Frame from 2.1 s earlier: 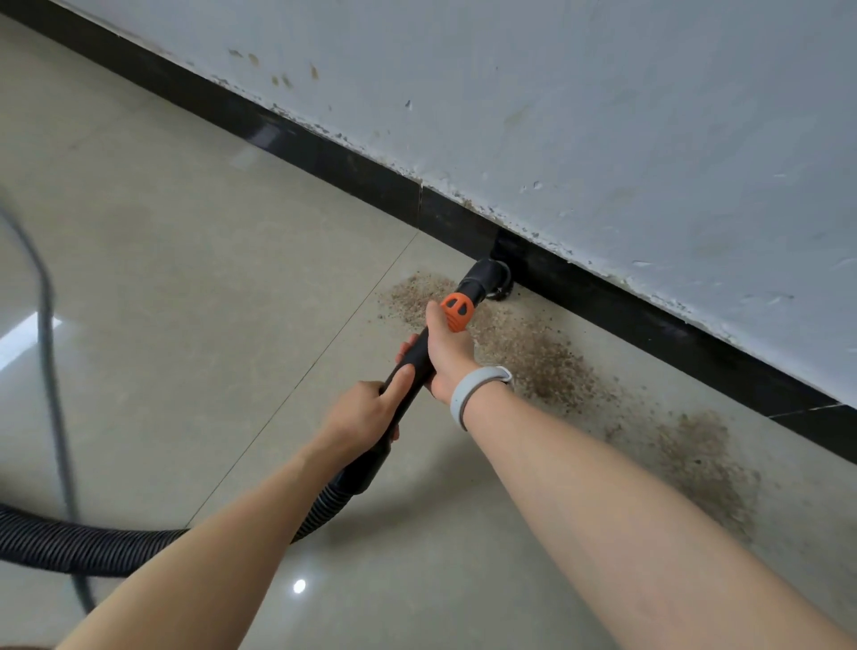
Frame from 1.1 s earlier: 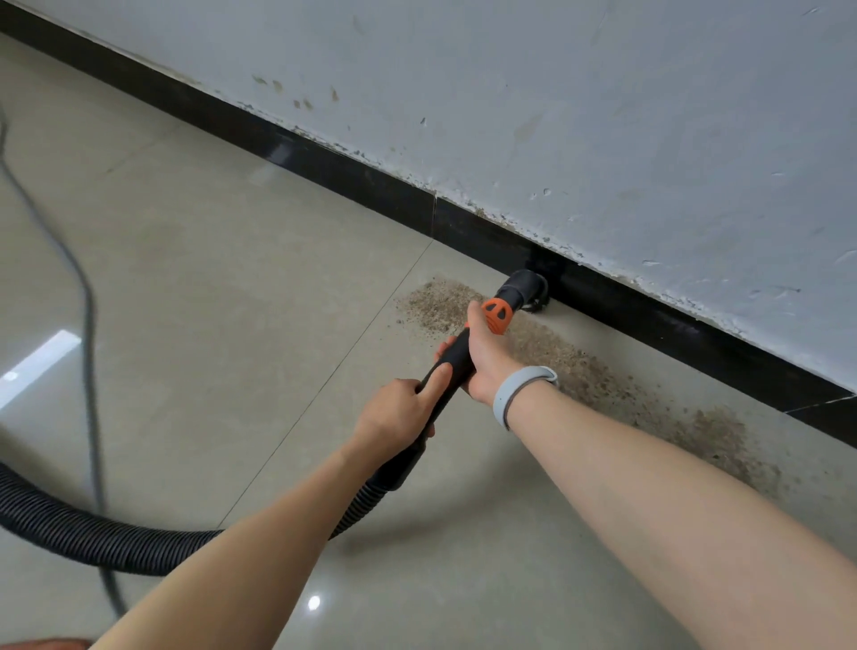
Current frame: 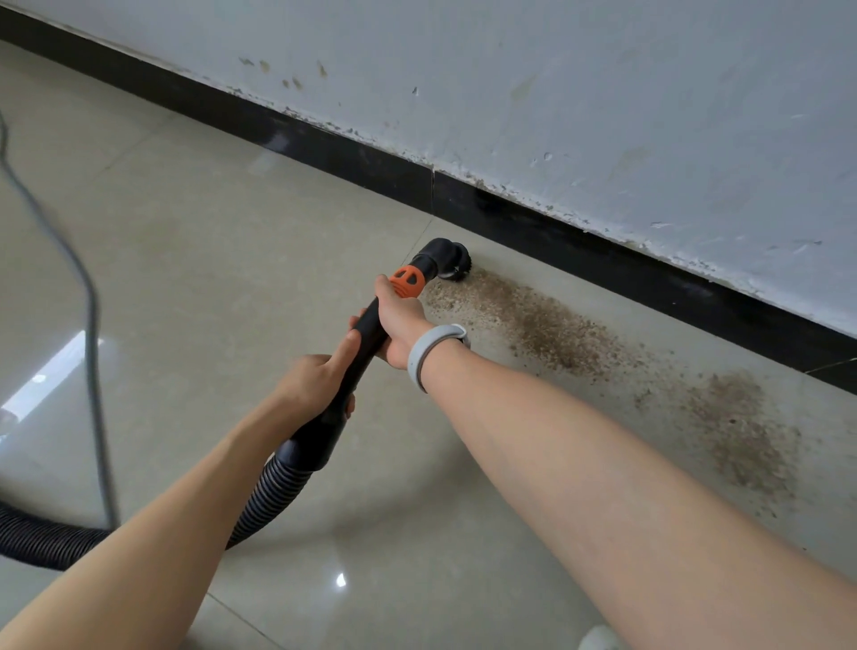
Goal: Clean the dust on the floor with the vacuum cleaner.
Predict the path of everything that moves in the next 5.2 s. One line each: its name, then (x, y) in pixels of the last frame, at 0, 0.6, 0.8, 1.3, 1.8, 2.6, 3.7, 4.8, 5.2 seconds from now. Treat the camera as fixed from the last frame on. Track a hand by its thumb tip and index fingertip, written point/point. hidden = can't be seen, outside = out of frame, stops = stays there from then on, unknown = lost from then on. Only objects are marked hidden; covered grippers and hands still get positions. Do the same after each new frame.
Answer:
black vacuum hose and wand with orange collar: (368, 331) (421, 344) (447, 351) (524, 368) (542, 376) (686, 415) (336, 333) (300, 406) (263, 432)
left hand: (359, 331)/(355, 395) (410, 343)/(393, 411) (436, 348)/(414, 414) (511, 369)/(481, 426) (533, 379)/(510, 426) (686, 422)/(637, 448) (321, 339)/(325, 399) (282, 420)/(265, 473) (242, 448)/(195, 480)
right hand: (373, 279)/(378, 303) (433, 295)/(430, 318) (460, 301)/(455, 323) (539, 325)/(528, 347) (554, 331)/(546, 348) (713, 370)/(689, 393) (331, 278)/(337, 307) (299, 352)/(302, 384) (318, 364)/(309, 387)

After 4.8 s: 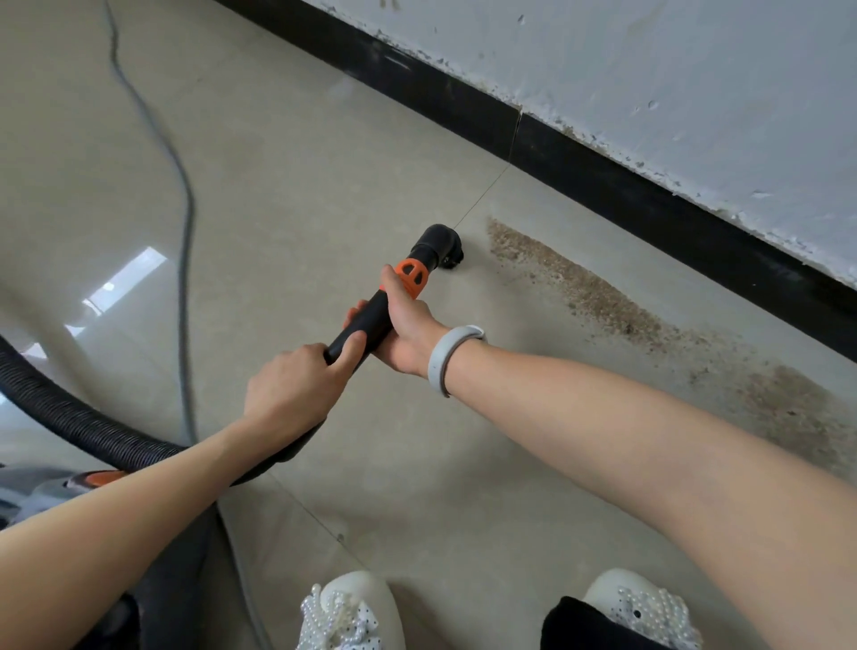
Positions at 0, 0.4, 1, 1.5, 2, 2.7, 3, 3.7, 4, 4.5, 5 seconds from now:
black vacuum hose and wand with orange collar: (370, 323) (332, 342) (377, 308) (371, 263) (390, 293) (393, 320) (416, 282) (428, 311) (436, 324) (459, 342) (438, 294)
left hand: (355, 331)/(332, 378) (317, 350)/(272, 372) (363, 317)/(330, 332) (354, 267)/(331, 295) (373, 294)/(347, 321) (375, 325)/(346, 349) (401, 288)/(374, 319) (414, 314)/(383, 339) (419, 327)/(389, 346) (444, 341)/(411, 359) (421, 296)/(398, 329)
right hand: (374, 273)/(372, 303) (387, 289)/(374, 311) (429, 251)/(418, 280) (411, 204)/(412, 231) (434, 231)/(429, 257) (444, 266)/(434, 295) (452, 220)/(444, 248) (479, 257)/(470, 284) (491, 272)/(478, 301) (523, 297)/(506, 321) (491, 236)/(479, 268)

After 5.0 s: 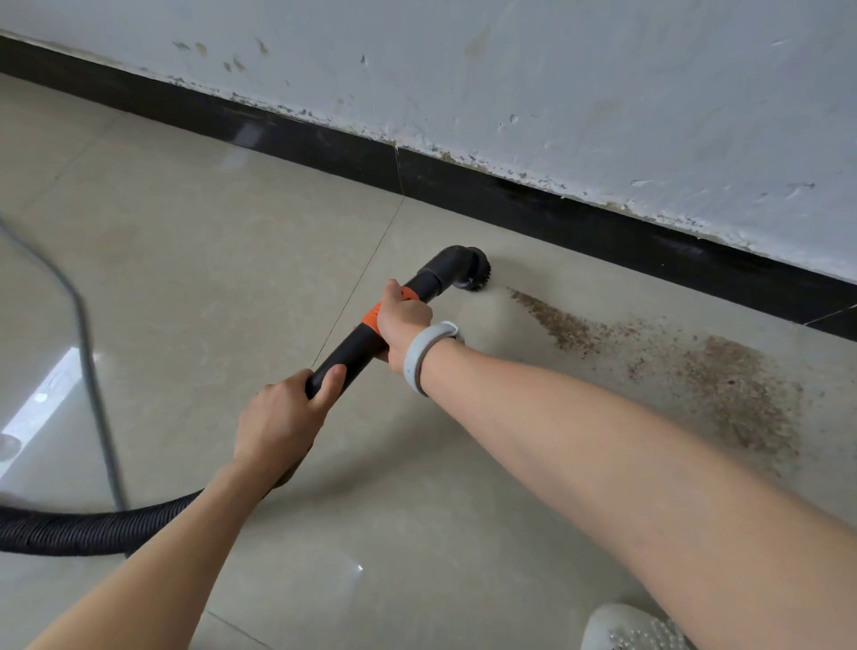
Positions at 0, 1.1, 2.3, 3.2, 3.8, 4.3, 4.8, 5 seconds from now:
black vacuum hose and wand with orange collar: (351, 355) (447, 419) (511, 461) (343, 436) (419, 517) (291, 468) (333, 495) (329, 481)
left hand: (331, 365)/(316, 405) (433, 431)/(395, 449) (500, 476)/(459, 503) (328, 457)/(305, 492) (402, 555)/(361, 552) (275, 491)/(238, 522) (346, 513)/(321, 478) (363, 490)/(334, 454)
right hand: (391, 282)/(391, 315) (504, 356)/(497, 381) (568, 392)/(552, 411) (378, 354)/(383, 380) (478, 439)/(470, 457) (341, 387)/(342, 405) (399, 415)/(400, 433) (387, 408)/(388, 432)

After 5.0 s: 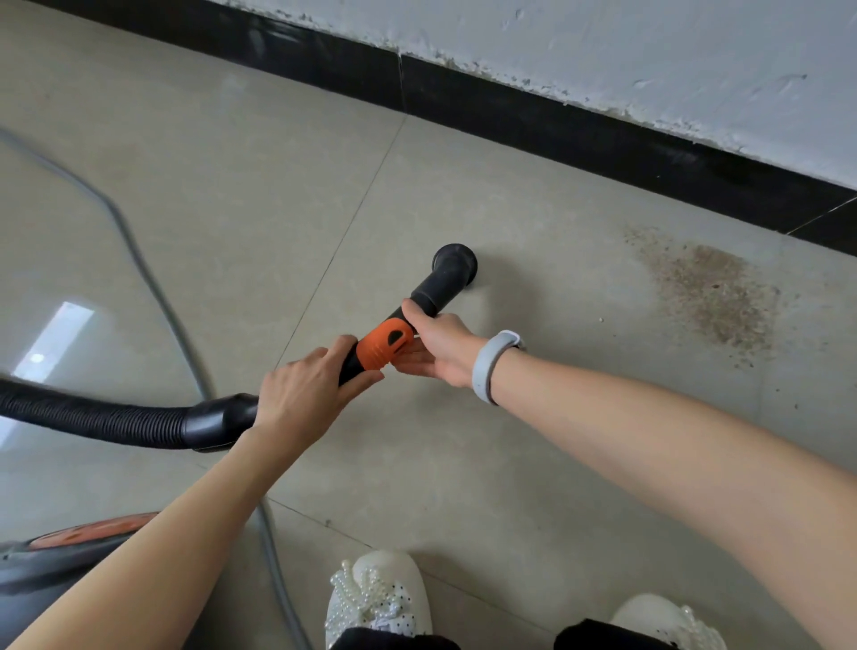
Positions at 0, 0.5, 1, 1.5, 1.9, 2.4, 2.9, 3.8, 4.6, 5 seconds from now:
black vacuum hose and wand with orange collar: (347, 367) (307, 360) (164, 370) (157, 431) (240, 416) (367, 390) (431, 363) (424, 409) (514, 311) (441, 280)
left hand: (379, 372)/(350, 346) (349, 372)/(311, 357) (295, 328)/(269, 322) (293, 403)/(280, 394) (364, 384)/(346, 375) (486, 365)/(460, 358) (551, 344)/(520, 344) (550, 410)/(515, 389) (509, 332)/(472, 325) (440, 303)/(409, 317)
right hand: (398, 303)/(399, 328) (417, 319)/(412, 279) (416, 333)/(402, 301) (446, 425)/(415, 385) (515, 431)/(493, 384) (570, 420)/(553, 384) (633, 441)/(615, 410) (580, 360)/(578, 374) (579, 249)/(574, 261) (471, 212)/(471, 225)

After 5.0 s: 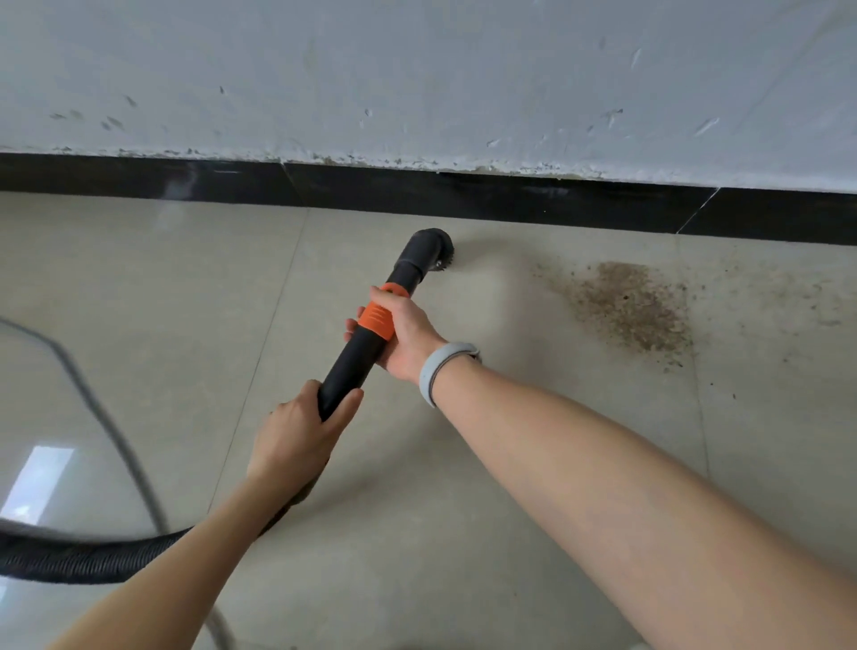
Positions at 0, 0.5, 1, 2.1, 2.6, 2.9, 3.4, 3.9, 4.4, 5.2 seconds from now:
black vacuum hose and wand with orange collar: (352, 363) (440, 346) (454, 352) (635, 345) (594, 338) (622, 343) (620, 341) (613, 355) (599, 368) (458, 388)
left hand: (354, 387)/(329, 407) (436, 369)/(407, 388) (457, 366)/(443, 409) (644, 358)/(606, 395) (589, 362)/(560, 390) (627, 364)/(588, 388) (618, 362)/(570, 367) (611, 378)/(568, 391) (590, 389)/(541, 403) (460, 398)/(434, 429)
right hand: (364, 292)/(371, 302) (460, 282)/(455, 302) (454, 302)/(452, 323) (642, 283)/(640, 305) (592, 284)/(592, 302) (629, 286)/(625, 303) (640, 277)/(632, 304) (627, 295)/(617, 315) (620, 307)/(604, 328) (471, 332)/(467, 348)

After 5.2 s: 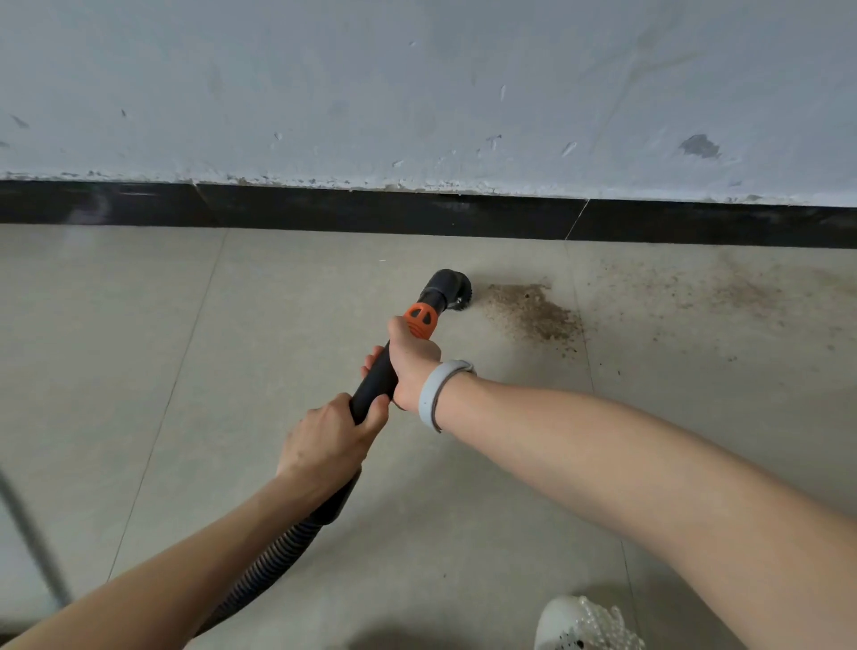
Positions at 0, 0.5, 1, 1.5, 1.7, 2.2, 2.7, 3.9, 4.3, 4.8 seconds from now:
black vacuum hose and wand with orange collar: (376, 385) (407, 366) (419, 357) (400, 419) (413, 435) (499, 437) (446, 405) (493, 401) (428, 387) (485, 396)
left hand: (377, 392)/(356, 426) (410, 375)/(393, 410) (419, 368)/(400, 401) (394, 439)/(368, 462) (405, 454)/(377, 474) (491, 453)/(455, 467) (442, 424)/(411, 447) (494, 413)/(465, 437) (428, 398)/(411, 427) (484, 408)/(460, 432)
right hand: (386, 332)/(382, 347) (416, 317)/(414, 333) (428, 308)/(423, 329) (409, 365)/(405, 388) (427, 379)/(422, 404) (515, 382)/(508, 406) (457, 351)/(455, 369) (506, 348)/(504, 367) (434, 330)/(436, 348) (493, 343)/(494, 361)

